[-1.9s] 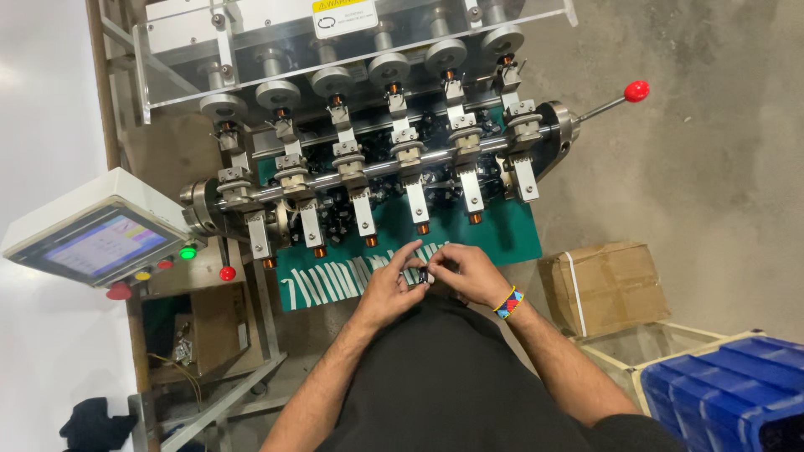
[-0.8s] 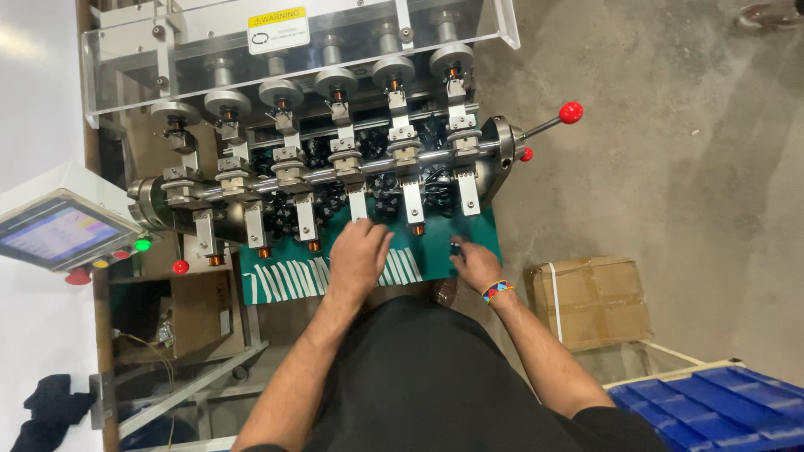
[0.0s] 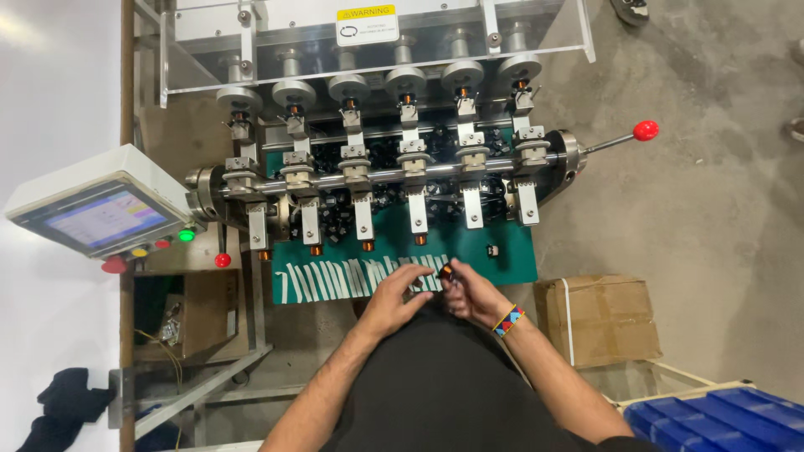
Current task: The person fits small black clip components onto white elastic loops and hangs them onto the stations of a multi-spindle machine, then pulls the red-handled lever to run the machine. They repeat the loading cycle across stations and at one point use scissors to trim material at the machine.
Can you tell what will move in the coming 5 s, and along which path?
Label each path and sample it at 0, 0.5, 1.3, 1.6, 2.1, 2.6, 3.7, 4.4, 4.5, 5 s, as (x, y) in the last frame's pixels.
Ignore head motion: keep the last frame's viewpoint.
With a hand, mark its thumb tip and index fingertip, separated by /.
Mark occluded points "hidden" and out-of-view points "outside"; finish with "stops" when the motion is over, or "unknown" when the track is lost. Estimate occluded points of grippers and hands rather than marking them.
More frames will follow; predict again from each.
black bobbin with copper coil: (446, 271) (374, 265) (430, 262) (400, 264) (399, 271) (421, 265) (437, 277) (456, 284) (459, 281) (493, 238)
white tape strip: hidden hidden hidden (451, 270) (439, 272) (426, 303) (438, 277) (458, 285) (461, 282) hidden
left hand: (432, 294)/(433, 267) (397, 279)/(397, 255) (426, 271)/(425, 252) (400, 274)/(395, 256) (404, 285)/(399, 264) (417, 289)/(423, 270) (425, 292)/(426, 243) (456, 286)/(446, 267) (457, 276)/(444, 264) (414, 231)/(412, 222)
right hand: (454, 258)/(450, 287) (420, 278)/(408, 302) (422, 294)/(420, 296) (448, 275)/(447, 255) (435, 266)/(437, 266) (426, 278)/(427, 265) (448, 270)/(445, 258) (465, 293)/(460, 276) (469, 289)/(468, 277) (494, 251)/(502, 241)

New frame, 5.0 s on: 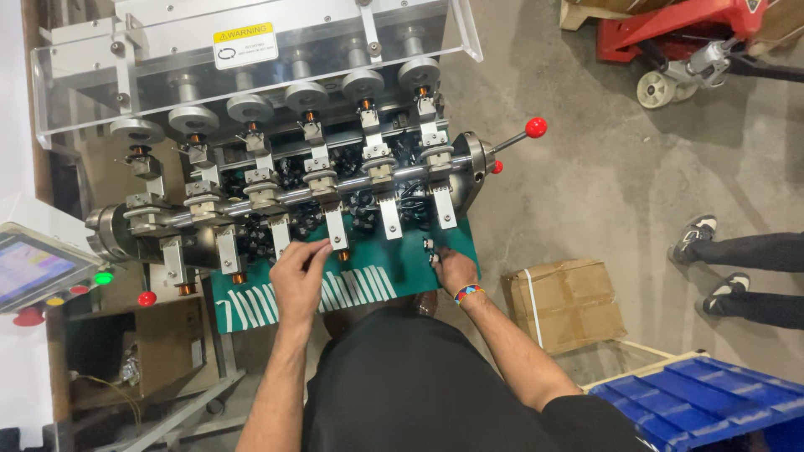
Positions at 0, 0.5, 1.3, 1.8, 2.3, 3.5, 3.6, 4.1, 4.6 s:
black bobbin with copper coil: (343, 255) (346, 256) (334, 310) (340, 284) (372, 276) (314, 311) (310, 309) (314, 304) (334, 290)
white tape strip: hidden hidden hidden hidden hidden (381, 283) (371, 284) (332, 331) (342, 297)
left hand: (326, 251)/(325, 242) (350, 267)/(354, 273) (324, 321)/(332, 299) (332, 293)/(339, 271) (362, 286)/(362, 266) (322, 323)/(318, 303) (319, 319)/(314, 302) (319, 320)/(318, 295) (328, 295)/(334, 279)
right hand: (427, 258)/(435, 247) (347, 259)/(341, 254) (340, 289)/(351, 320) (358, 302)/(355, 309) (374, 302)/(381, 306) (368, 266)/(369, 263) (363, 276)/(364, 272) (322, 306)/(323, 290) (353, 308)/(353, 309)

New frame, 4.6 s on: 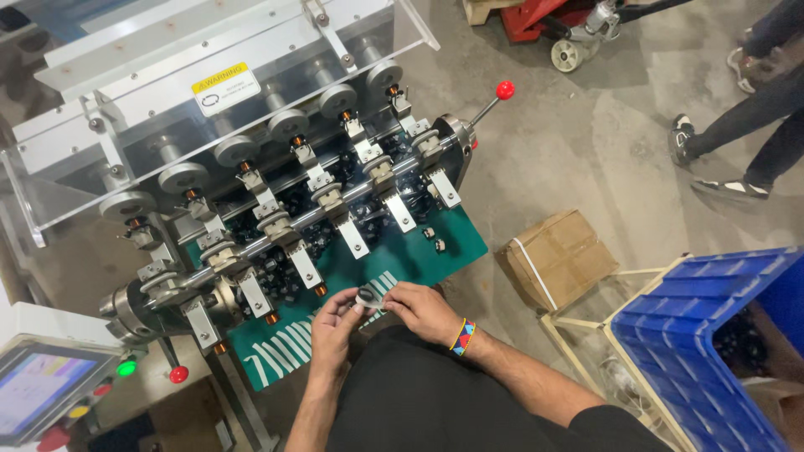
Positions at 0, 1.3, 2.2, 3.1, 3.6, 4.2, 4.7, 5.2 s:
black bobbin with copper coil: (366, 296) (403, 288) (442, 232) stops
black bobbin with copper coil: (319, 290) (319, 290) (319, 290) (338, 326) (344, 294) (379, 284) (351, 305) (337, 324)
white tape strip: (372, 304) (410, 286) hidden hidden hidden hidden hidden hidden
left hand: (359, 307)/(357, 291) (410, 297)/(385, 271) (282, 294)/(277, 291) (337, 341)/(329, 317) (352, 303)/(343, 282) (381, 296)/(373, 277) (357, 313)/(347, 298) (349, 329)/(336, 312)
right hand: (389, 307)/(389, 308) (424, 292)/(413, 276) (413, 273)/(407, 254) (342, 307)/(355, 333) (378, 310)/(375, 325) (392, 315)/(393, 319) (381, 303)/(376, 289) (374, 289)/(373, 286)

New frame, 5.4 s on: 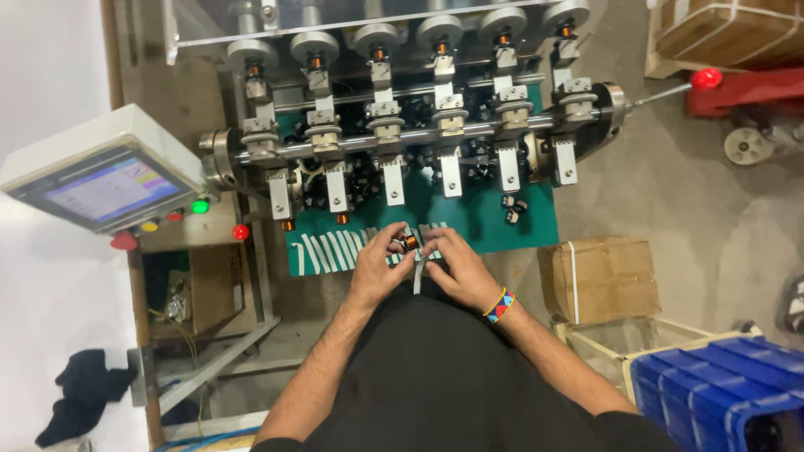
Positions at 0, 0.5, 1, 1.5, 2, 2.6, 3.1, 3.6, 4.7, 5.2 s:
black bobbin with copper coil: (410, 242) (454, 247) (460, 231) (455, 238) (433, 243) (452, 247) (465, 253) (528, 237) (529, 216) (529, 216)
black bobbin with copper coil: (342, 218) (342, 218) (342, 218) (342, 218) (342, 218) (342, 218) (342, 218) (342, 218) (342, 218) (354, 241)
white tape strip: (418, 272) (462, 273) (469, 240) (462, 236) (435, 245) (452, 250) (469, 254) hidden hidden hidden
left hand: (414, 254)/(405, 223) (449, 259)/(456, 239) (459, 241)/(461, 221) (436, 240)/(444, 231) (426, 258)/(430, 221) (442, 267)/(446, 237) (454, 260)/(454, 257) (419, 199)/(408, 201) (351, 222)/(357, 229) (347, 243)/(346, 235)
right hand: (428, 265)/(428, 252) (459, 257)/(462, 235) (473, 256)/(470, 267) (473, 241)/(474, 237) (449, 242)/(449, 230) (459, 248)/(462, 245) (473, 263)/(477, 249) (518, 235)/(530, 225) (372, 239)/(365, 225) (357, 232)/(354, 255)

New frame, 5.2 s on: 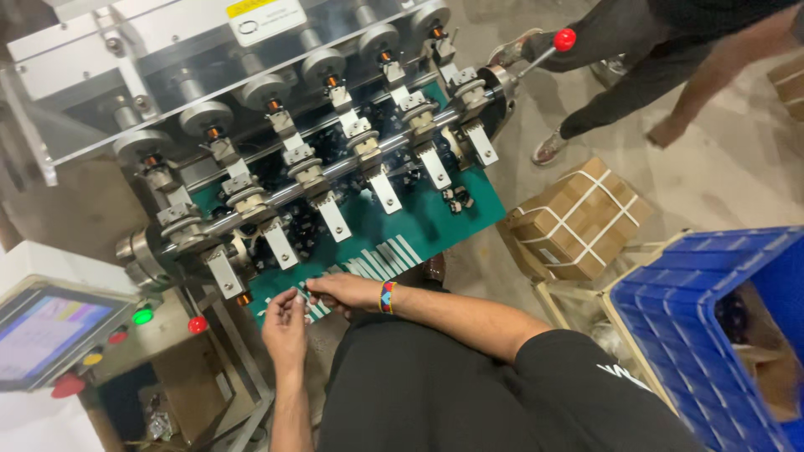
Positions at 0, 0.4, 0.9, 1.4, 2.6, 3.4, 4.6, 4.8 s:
black bobbin with copper coil: (305, 290) (379, 273) (379, 236) (415, 228) (352, 298) (386, 258) (379, 272) (375, 279)
white tape strip: (408, 249) (408, 249) (408, 249) hidden hidden (409, 272) (384, 263) (382, 273)
left hand: (302, 294)/(298, 285) (371, 290)/(371, 265) (364, 247)/(358, 230) (399, 244)/(388, 225) (354, 310)/(346, 293) (388, 270)/(374, 252) (365, 275)/(372, 265) (360, 282)/(372, 271)
right hand: (308, 279)/(313, 302) (369, 258)/(384, 286) (406, 265)/(400, 278) (421, 255)/(424, 258) (402, 235)/(391, 225) (415, 271)/(412, 262) (395, 266)/(395, 259) (385, 273)/(383, 266)

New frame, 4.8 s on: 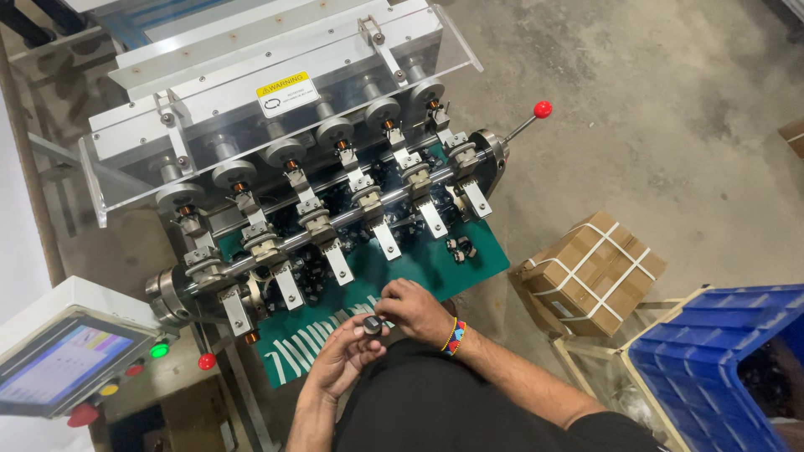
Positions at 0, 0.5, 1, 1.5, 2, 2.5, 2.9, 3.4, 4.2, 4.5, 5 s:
black bobbin with copper coil: (372, 324) (388, 302) (393, 302) (433, 282) (432, 267) stops
black bobbin with copper coil: (251, 336) (251, 336) (251, 336) (251, 336) (251, 336) (254, 339) (328, 352) (375, 315) (389, 290) (356, 314) (345, 338)
white tape strip: (379, 319) (389, 303) (395, 304) hidden hidden hidden hidden hidden hidden hidden hidden
left hand: (359, 328)/(372, 317) (387, 322)/(369, 280) (401, 312)/(379, 285) (258, 316)/(244, 320) (226, 346)/(228, 344) (260, 361)/(256, 349) (329, 366)/(328, 336) (375, 329)/(372, 303) (392, 303)/(381, 285) (364, 324)/(351, 308) (359, 345)/(346, 329)
right hand: (382, 319)/(380, 311) (395, 303)/(390, 291) (404, 308)/(395, 292) (423, 283)/(426, 271) (343, 339)/(340, 326) (260, 328)/(265, 348) (341, 327)/(358, 354) (389, 297)/(396, 332) (400, 319)/(406, 324) (389, 307)/(386, 294) (383, 307)/(382, 302)

